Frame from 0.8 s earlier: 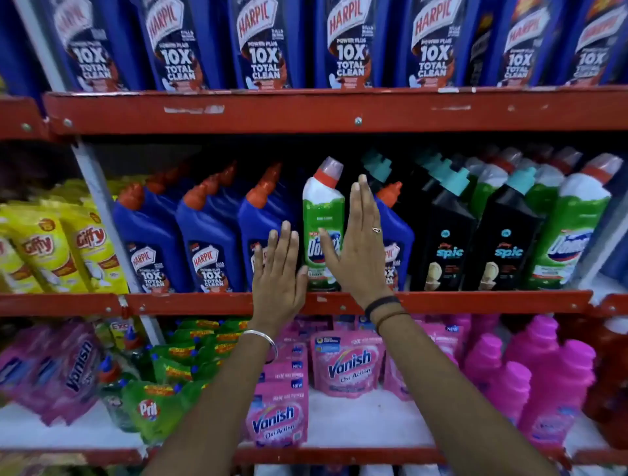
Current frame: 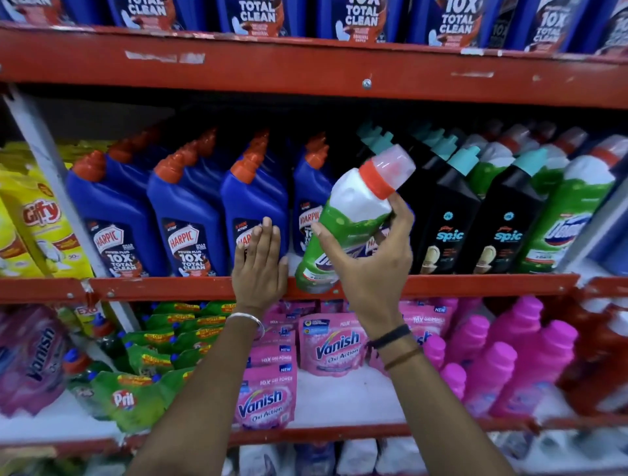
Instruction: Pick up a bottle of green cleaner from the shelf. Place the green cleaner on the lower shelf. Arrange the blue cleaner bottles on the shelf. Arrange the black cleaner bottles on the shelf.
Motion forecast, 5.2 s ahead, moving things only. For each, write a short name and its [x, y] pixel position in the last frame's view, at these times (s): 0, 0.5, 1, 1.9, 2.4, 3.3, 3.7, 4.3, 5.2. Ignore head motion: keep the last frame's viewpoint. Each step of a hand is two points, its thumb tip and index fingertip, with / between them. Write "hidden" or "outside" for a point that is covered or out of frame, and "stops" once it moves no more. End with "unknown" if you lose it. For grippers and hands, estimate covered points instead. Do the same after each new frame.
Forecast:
green and white Domex bottle: [351, 221] [352, 348] [350, 367] [352, 373] stops
blue Harpic bottle: [377, 242] [377, 242] [377, 242] [377, 226] [321, 223] stops
black Spic bottle with teal cap: [506, 220] [506, 220] [506, 220] [506, 220] [506, 220] [506, 220] [508, 214] [445, 195] [387, 218]
right hand: [319, 224]/[386, 191] [329, 349]/[368, 318] [332, 367]/[365, 345] [357, 205]/[384, 200] [299, 200]/[328, 191] [497, 192]/[550, 179] [487, 198]/[536, 180] [422, 162]/[478, 134] [388, 210]/[414, 197]

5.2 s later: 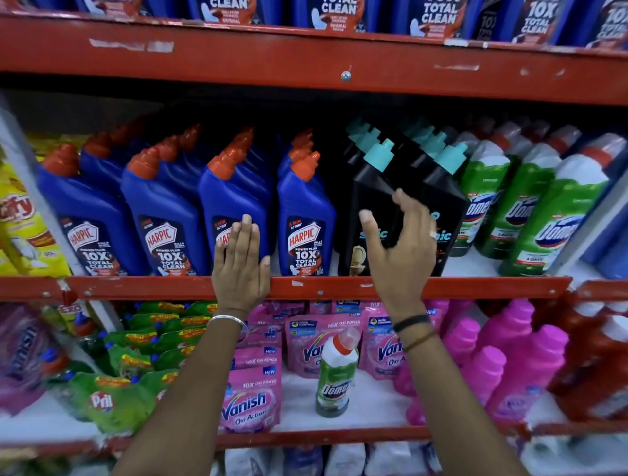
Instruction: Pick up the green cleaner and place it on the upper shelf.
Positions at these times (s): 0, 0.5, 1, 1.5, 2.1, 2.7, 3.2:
green and white Domex bottle: [337, 374] [338, 369] [353, 366] [475, 263] [508, 200] [492, 210] [497, 210]
right hand: [369, 209]/[398, 195] [316, 378]/[361, 362] [331, 374]/[366, 361] [449, 261]/[498, 249] [482, 191]/[539, 188] [460, 229]/[518, 216] [467, 230]/[525, 223]

